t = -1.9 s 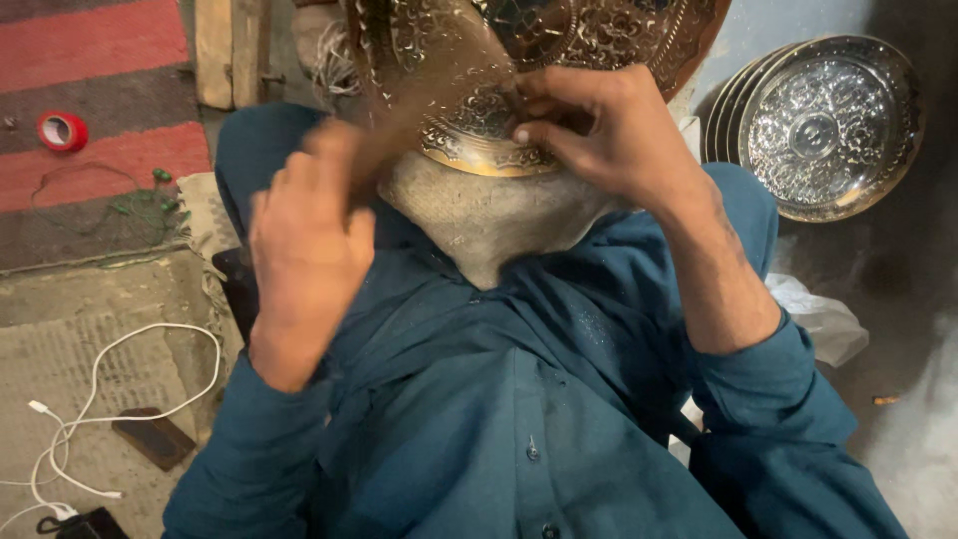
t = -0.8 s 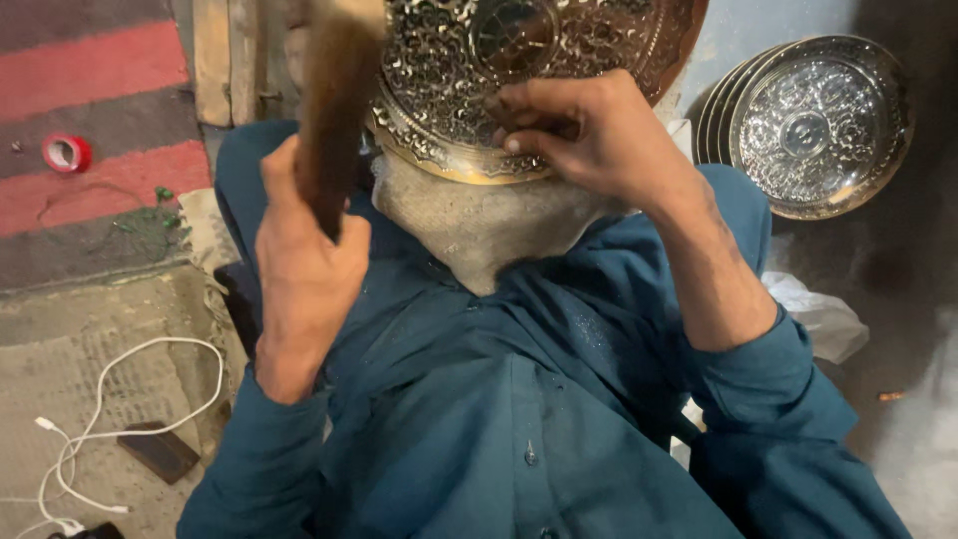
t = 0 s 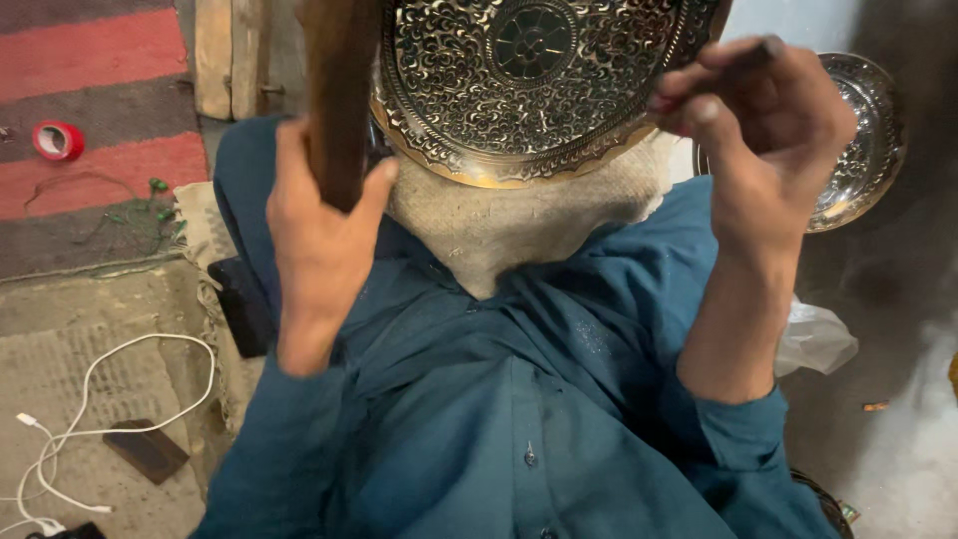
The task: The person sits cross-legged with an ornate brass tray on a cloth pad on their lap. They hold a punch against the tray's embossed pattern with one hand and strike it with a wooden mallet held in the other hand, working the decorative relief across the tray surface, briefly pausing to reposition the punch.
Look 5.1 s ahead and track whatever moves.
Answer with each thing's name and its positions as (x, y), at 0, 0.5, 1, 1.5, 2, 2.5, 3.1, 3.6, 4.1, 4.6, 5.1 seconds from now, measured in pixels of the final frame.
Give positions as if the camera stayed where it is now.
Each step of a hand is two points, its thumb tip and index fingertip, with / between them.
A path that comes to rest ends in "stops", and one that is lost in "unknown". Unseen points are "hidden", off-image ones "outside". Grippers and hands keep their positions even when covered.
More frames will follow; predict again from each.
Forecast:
wooden mallet stick: (340, 105) (343, 28) (351, 178) (343, 150) (353, 127) (334, 137) (345, 126) (322, 105) (353, 141) (375, 152) (364, 128)
small metal punch: (716, 78) (590, 126) (500, 123) (494, 120) (494, 119) (488, 124) (488, 125) (486, 124) (495, 124) stops
left hand: (386, 166)/(329, 130) (378, 33)/outside (359, 252)/(325, 175) (316, 224)/(305, 130) (325, 198)/(327, 86) (298, 188)/(323, 84) (303, 184)/(311, 76) (308, 174)/(303, 67) (297, 205)/(319, 105) (365, 230)/(348, 135) (330, 202)/(329, 89)
right hand: (697, 97)/(715, 65) (578, 152)/(585, 101) (497, 144)/(496, 103) (492, 142)/(490, 95) (490, 145)/(493, 96) (489, 145)/(485, 98) (491, 150)/(488, 107) (491, 151)/(485, 101) (496, 150)/(493, 103) (507, 148)/(505, 99) (503, 146)/(502, 99)

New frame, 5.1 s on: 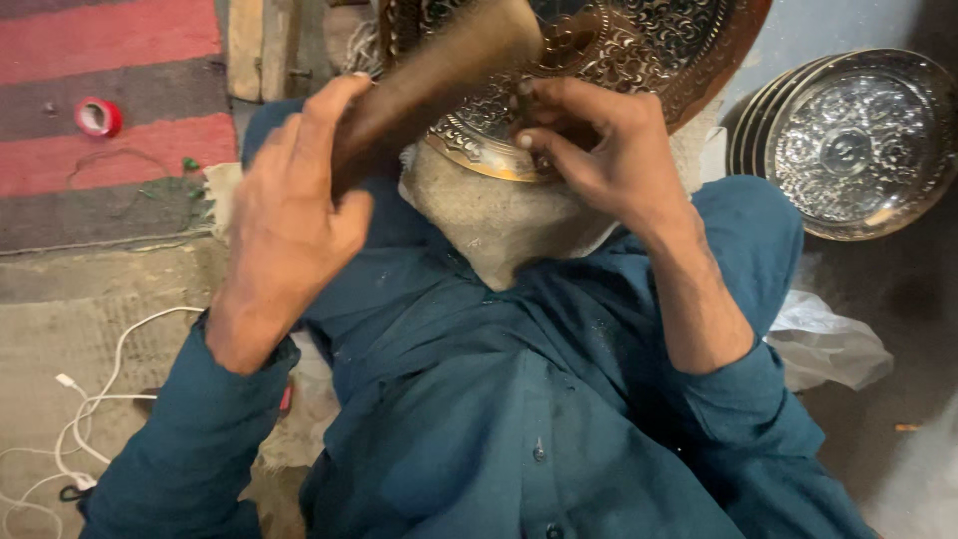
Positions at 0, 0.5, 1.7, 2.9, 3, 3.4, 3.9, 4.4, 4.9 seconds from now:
wooden mallet stick: (386, 114) (388, 120) (390, 136) (389, 144) (400, 146) (362, 104) (368, 95) (407, 127) (400, 112)
left hand: (350, 187)/(353, 73) (346, 188)/(363, 84) (334, 199)/(352, 104) (384, 213)/(363, 142) (387, 213)/(369, 138) (364, 186)/(328, 93) (351, 179)/(350, 81) (353, 183)/(372, 89) (357, 175)/(357, 82)

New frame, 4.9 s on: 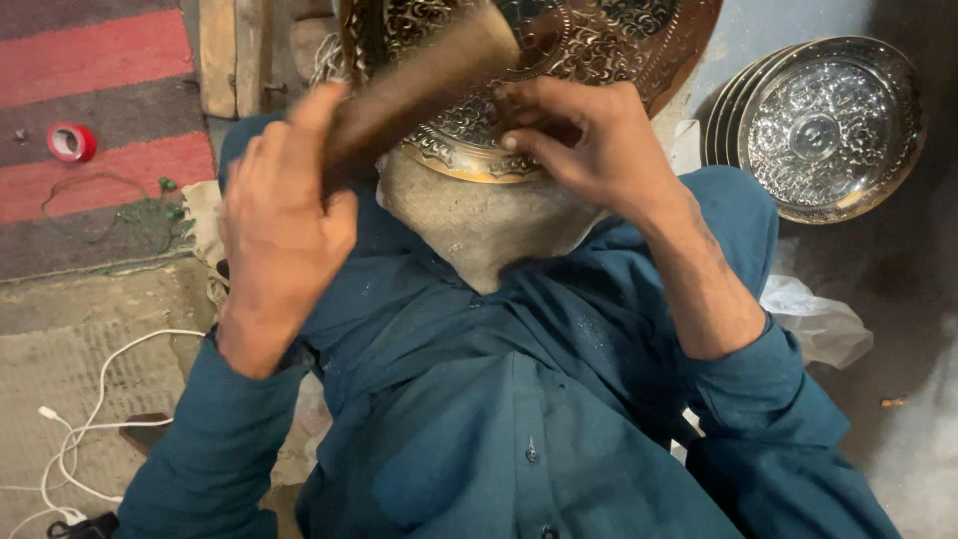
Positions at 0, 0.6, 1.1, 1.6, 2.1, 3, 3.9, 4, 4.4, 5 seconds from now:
wooden mallet stick: (374, 120) (382, 136) (375, 137) (388, 138) (385, 137) (390, 147) (392, 150) (380, 144) (353, 128) (392, 151)
left hand: (335, 184)/(329, 92) (333, 194)/(342, 102) (330, 204)/(327, 110) (367, 216)/(346, 130) (341, 206)/(344, 112) (349, 208)/(353, 115) (346, 224)/(347, 131) (354, 213)/(340, 120) (357, 202)/(333, 110) (385, 219)/(355, 139)

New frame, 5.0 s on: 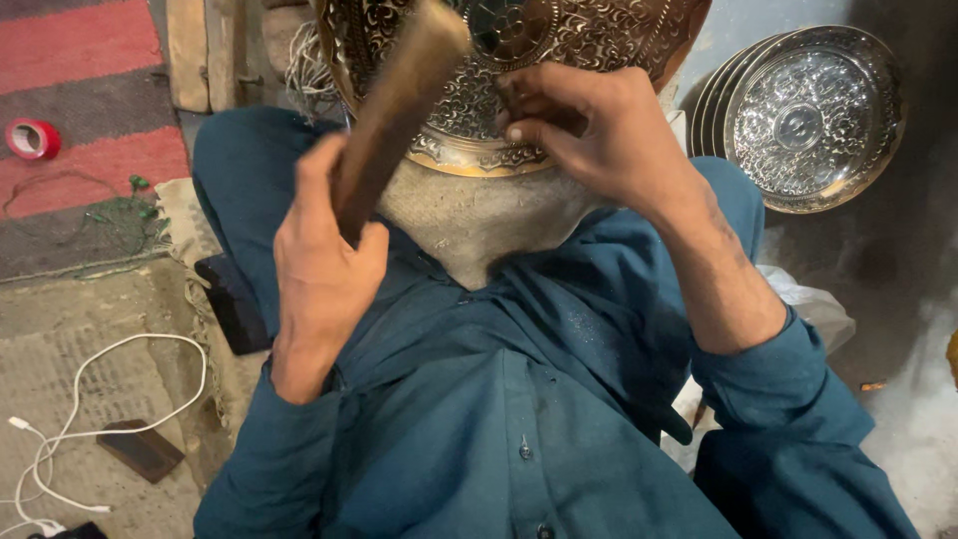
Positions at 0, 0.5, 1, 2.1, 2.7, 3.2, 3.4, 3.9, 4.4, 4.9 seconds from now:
wooden mallet stick: (377, 142) (351, 138) (343, 118) (376, 148) (379, 283) (389, 332) (389, 332) (389, 332) (392, 330) (300, 195)
small metal punch: (509, 102) (509, 97) (508, 98) (508, 105) (660, 41) (720, 65) (700, 72) (740, 58) (534, 101) (475, 104)
left hand: (370, 214)/(337, 131) (342, 209)/(313, 120) (353, 196)/(308, 105) (330, 215)/(328, 141) (367, 329)/(380, 272) (349, 148)/(322, 111) (351, 40)/outside (326, 108)/(313, 68) (390, 351)/(381, 315) (356, 267)/(313, 212)
right hand: (518, 129)/(507, 82) (519, 123)/(506, 80) (520, 125)/(511, 81) (512, 132)/(500, 87) (643, 55)/(647, 29) (716, 45)/(732, 35) (690, 42)/(710, 26) (710, 42)/(733, 26) (530, 127)/(523, 93) (470, 124)/(466, 84)

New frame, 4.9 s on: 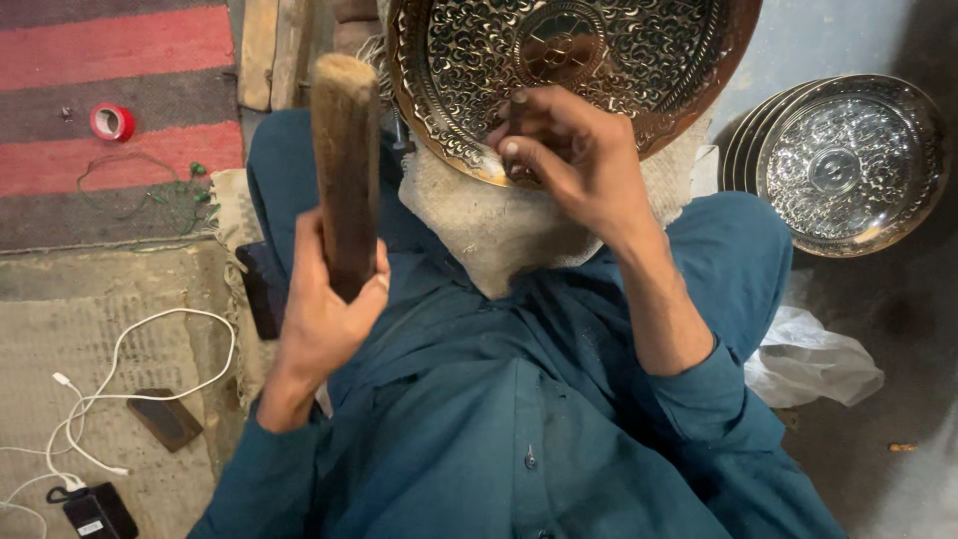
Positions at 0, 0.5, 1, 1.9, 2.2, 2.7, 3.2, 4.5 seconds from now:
wooden mallet stick: (347, 195) (372, 136) (366, 118) (360, 77) (366, 118) (375, 104) (363, 112) (374, 100)
left hand: (387, 267)/(354, 212) (338, 195)/(343, 100) (328, 165)/(362, 50) (333, 152)/(350, 47) (315, 153)/(364, 59) (336, 177)/(333, 73) (311, 156)/(351, 53) (353, 181)/(342, 70)
right hand: (509, 144)/(508, 107) (512, 134)/(514, 93) (515, 131)/(513, 85) (509, 138)/(513, 94) (509, 145)/(513, 103) (513, 142)/(517, 98) (512, 143)/(518, 96) (513, 150)/(514, 103)

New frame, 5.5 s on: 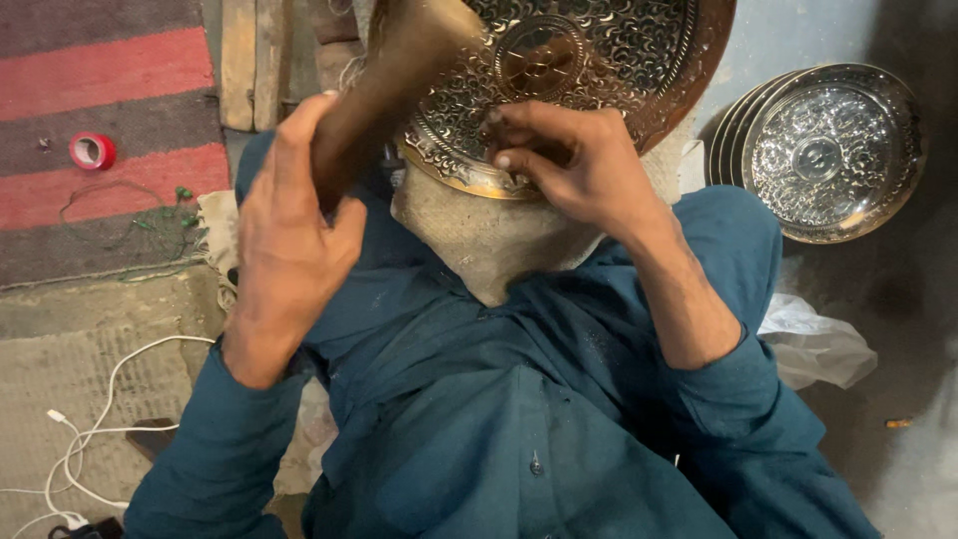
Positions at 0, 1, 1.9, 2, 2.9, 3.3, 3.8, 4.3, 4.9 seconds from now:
wooden mallet stick: (359, 123) (386, 155) (398, 168) (376, 133) (353, 122) (378, 142) (395, 152) (389, 149) (411, 161)
small metal punch: (497, 136) (501, 137) (523, 139) (522, 133) (520, 134) (520, 130) (519, 131) (524, 133) (528, 133)
left hand: (349, 194)/(321, 101) (338, 220)/(346, 132) (352, 226)/(364, 142) (365, 207)/(339, 107) (336, 204)/(350, 115) (339, 210)/(333, 113) (338, 220)/(347, 129) (377, 219)/(352, 137) (358, 222)/(368, 134)
right hand: (503, 158)/(497, 111) (511, 162)/(498, 120) (523, 158)/(519, 121) (523, 154)/(520, 110) (523, 157)/(519, 111) (523, 155)/(523, 110) stops

